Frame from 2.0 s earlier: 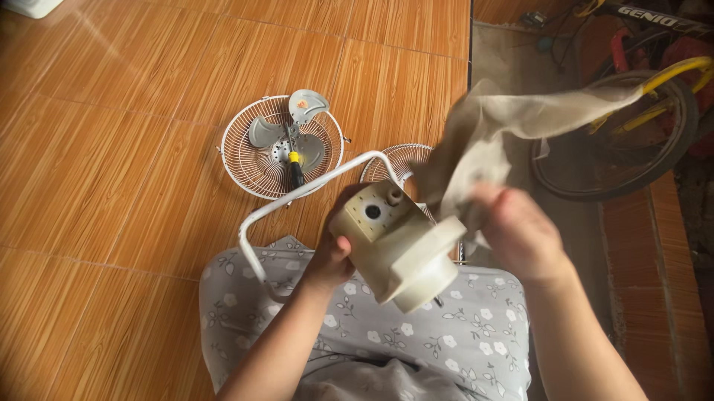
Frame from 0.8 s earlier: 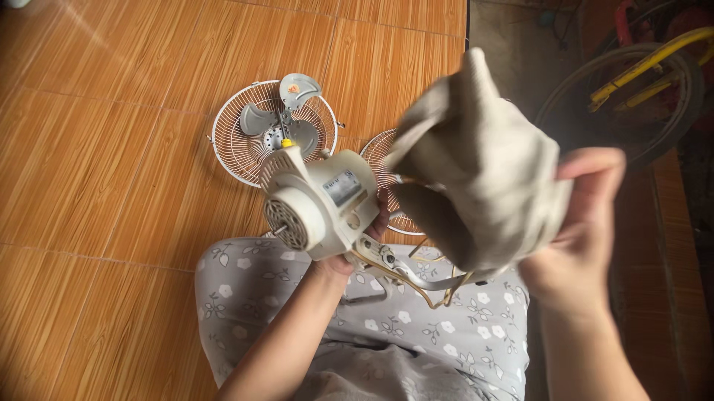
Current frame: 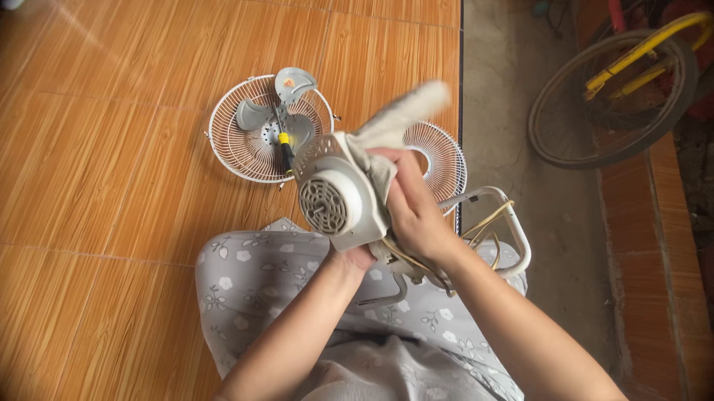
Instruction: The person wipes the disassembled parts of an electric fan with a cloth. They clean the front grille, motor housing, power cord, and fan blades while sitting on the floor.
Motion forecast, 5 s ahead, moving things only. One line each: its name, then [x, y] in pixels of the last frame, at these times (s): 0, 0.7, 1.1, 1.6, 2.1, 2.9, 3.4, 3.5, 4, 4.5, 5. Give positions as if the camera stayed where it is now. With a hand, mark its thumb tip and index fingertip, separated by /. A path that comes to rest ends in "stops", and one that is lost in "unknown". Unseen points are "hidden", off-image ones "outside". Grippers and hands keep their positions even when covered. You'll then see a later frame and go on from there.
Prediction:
beige cleaning cloth: [382, 150] [397, 184] [393, 203] [412, 227] [394, 212] [397, 196] [395, 202] [397, 206] [421, 227] [428, 230] [425, 213]
white fan motor with tubular stand: [344, 200] [360, 173] [355, 158] [363, 163] [364, 146] [375, 128] [382, 134] [381, 140] [375, 147] [382, 154] [382, 172]
yellowish fan power cord: [482, 228] hidden hidden [434, 271] [418, 260] [416, 254] [414, 249] [413, 250] [398, 191] [393, 188] [403, 183]
left hand: [353, 191]/[380, 182] [322, 165]/[367, 149] [303, 165]/[349, 139] [334, 145]/[370, 140] [331, 156]/[367, 151] [349, 158]/[360, 170] [381, 170]/[390, 180] [387, 174]/[397, 185] [381, 164]/[386, 166] [366, 136]/[375, 136] [389, 149]/[398, 144]
right hand: [387, 179]/[371, 164] [400, 184]/[401, 153] [406, 206]/[415, 184] [420, 216]/[403, 208] [395, 190]/[381, 189] [403, 175]/[387, 184] [400, 184]/[389, 186] [399, 187]/[388, 188] [431, 223]/[422, 212] [438, 225]/[425, 226] [436, 204]/[424, 207]

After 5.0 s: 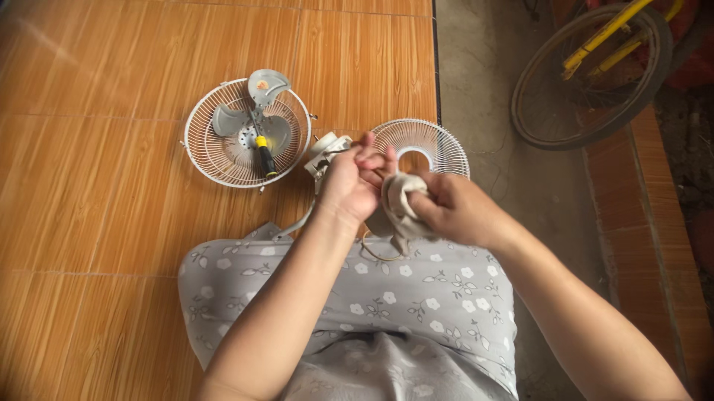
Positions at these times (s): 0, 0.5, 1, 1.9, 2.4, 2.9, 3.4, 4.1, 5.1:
beige cleaning cloth: [402, 206] [397, 208] [391, 236] [397, 235] [416, 206] [401, 216] [429, 221] [519, 146] [438, 201]
yellowish fan power cord: [379, 178] [366, 146] [330, 155] [334, 146] [319, 199] [291, 136] [306, 155] [317, 183] [287, 150]
left hand: [365, 145]/[372, 138] [343, 147]/[367, 150] [274, 133]/[305, 120] [354, 176]/[393, 198] [337, 242]/[381, 252] [324, 165]/[356, 156] [164, 95]/[186, 64] [343, 192]/[366, 179] [302, 142]/[312, 112]
right hand: [411, 197]/[401, 201] [406, 206]/[388, 202] [399, 231]/[393, 228] [402, 229]/[399, 212] [428, 198]/[417, 181] [406, 222]/[385, 190] [438, 212]/[426, 207] [548, 139]/[521, 130] [439, 204]/[431, 187]

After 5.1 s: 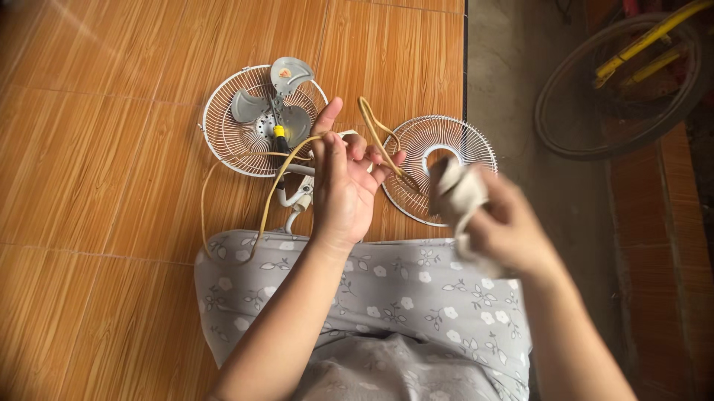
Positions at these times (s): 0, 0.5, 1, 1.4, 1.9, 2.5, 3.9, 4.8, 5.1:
beige cleaning cloth: [462, 203] [430, 201] [406, 191] [442, 186] [607, 162] [527, 199] [484, 155] [439, 194] [453, 162]
yellowish fan power cord: [312, 140] [355, 152] [357, 154] [368, 159] [395, 164] [391, 183] [405, 185] [412, 126] [428, 212]
left hand: [330, 133]/[341, 103] [399, 177]/[368, 129] [424, 211]/[389, 133] [419, 205]/[417, 158] [419, 232]/[416, 183] [423, 202]/[416, 203] [389, 217]/[397, 234] [426, 222]/[421, 222] [410, 255]/[411, 254]
right hand: [463, 206]/[455, 188] [425, 203]/[423, 182] [409, 200]/[407, 166] [441, 157]/[432, 145] [627, 58]/[559, 36] [535, 94]/[492, 71] [494, 142]/[475, 148] [446, 199]/[431, 186] [470, 146]/[454, 141]

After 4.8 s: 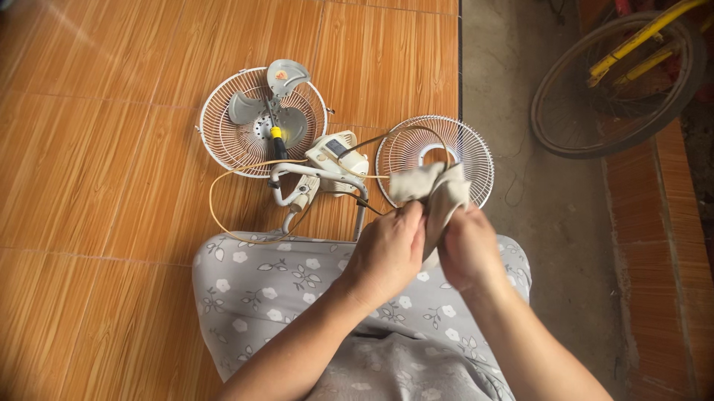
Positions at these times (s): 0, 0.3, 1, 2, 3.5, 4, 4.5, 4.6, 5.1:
beige cleaning cloth: [435, 195] [448, 163] [421, 172] [464, 150] [462, 159] [464, 170] [480, 164] [476, 158] [495, 155]
yellowish fan power cord: [407, 128] [424, 213] [403, 208] [418, 210] [452, 212] [456, 212] [462, 206] [460, 204] [440, 219]
left hand: [422, 223]/[418, 223] [407, 256]/[408, 255] [407, 223]/[416, 230] [408, 218]/[436, 215] [422, 255]/[423, 250] [417, 259]/[419, 254] [414, 269]/[423, 254] [411, 269]/[419, 254] [397, 275]/[399, 272]
right hand: [442, 200]/[427, 187] [465, 148]/[449, 142] [429, 170]/[413, 165] [483, 127]/[457, 127] [486, 131]/[487, 142] [509, 140]/[499, 148] [514, 147]/[479, 138] [516, 146]/[479, 133] [515, 152]/[487, 142]

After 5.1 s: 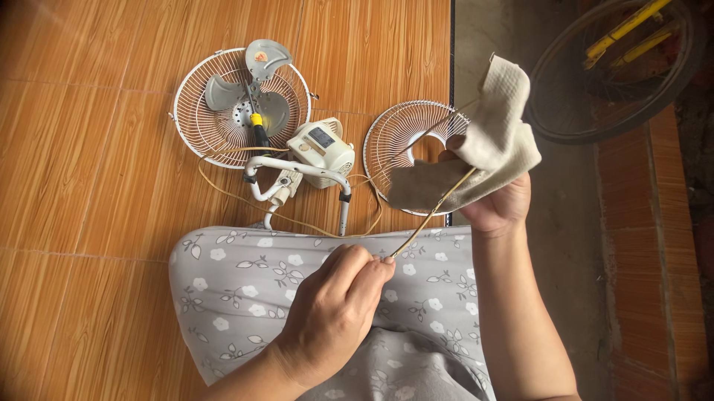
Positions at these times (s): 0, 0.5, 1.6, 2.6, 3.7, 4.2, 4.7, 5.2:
beige cleaning cloth: [489, 147] [491, 151] [491, 155] [492, 153] [467, 169] [476, 170] [464, 231] [420, 160]
yellowish fan power cord: [430, 215] [432, 218] [436, 213] [439, 208] [377, 190] [361, 210] [401, 217] [384, 215]
left hand: [384, 274]/[385, 271] [381, 276]/[387, 265] [378, 270]/[379, 259] [384, 265]/[389, 251] [300, 232]/[301, 232] [249, 278]/[256, 281] [359, 261]/[367, 229] [259, 158]/[293, 152]
right hand: [510, 145]/[481, 133] [513, 154]/[489, 145] [527, 138]/[503, 128] [527, 135]/[503, 128] [488, 143]/[470, 131] [503, 131]/[485, 124] [480, 175]/[466, 182] [428, 151]/[419, 135]

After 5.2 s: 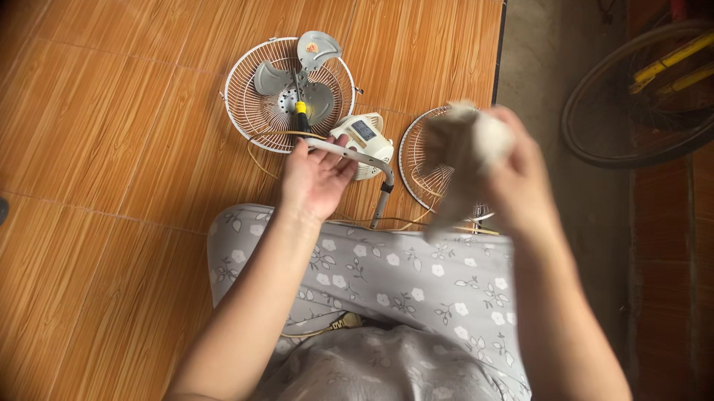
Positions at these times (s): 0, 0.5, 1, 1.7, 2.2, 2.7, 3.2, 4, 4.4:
beige cleaning cloth: [469, 156] [378, 176] [401, 228] [369, 241] [351, 237] [334, 245] [348, 253] [513, 199] [354, 223]
white fan motor with tubular stand: [364, 145] [367, 140] [380, 155] [352, 137] [325, 125] [302, 119] [292, 176] [341, 200] [361, 241]
left hand: [301, 142]/[334, 139] [330, 153]/[353, 141] [324, 153]/[340, 164] [230, 211]/[217, 226] [202, 223]/[192, 240] [184, 237]/[180, 264] [246, 250]/[251, 254] [352, 261]/[353, 244] [376, 270]/[375, 241]
right hand: [478, 148]/[470, 130] [378, 186]/[377, 157] [408, 225]/[401, 203] [352, 242]/[352, 224] [350, 235]/[345, 228] [329, 239]/[338, 239] [342, 247]/[350, 251] [539, 157]/[525, 156] [363, 227]/[343, 194]

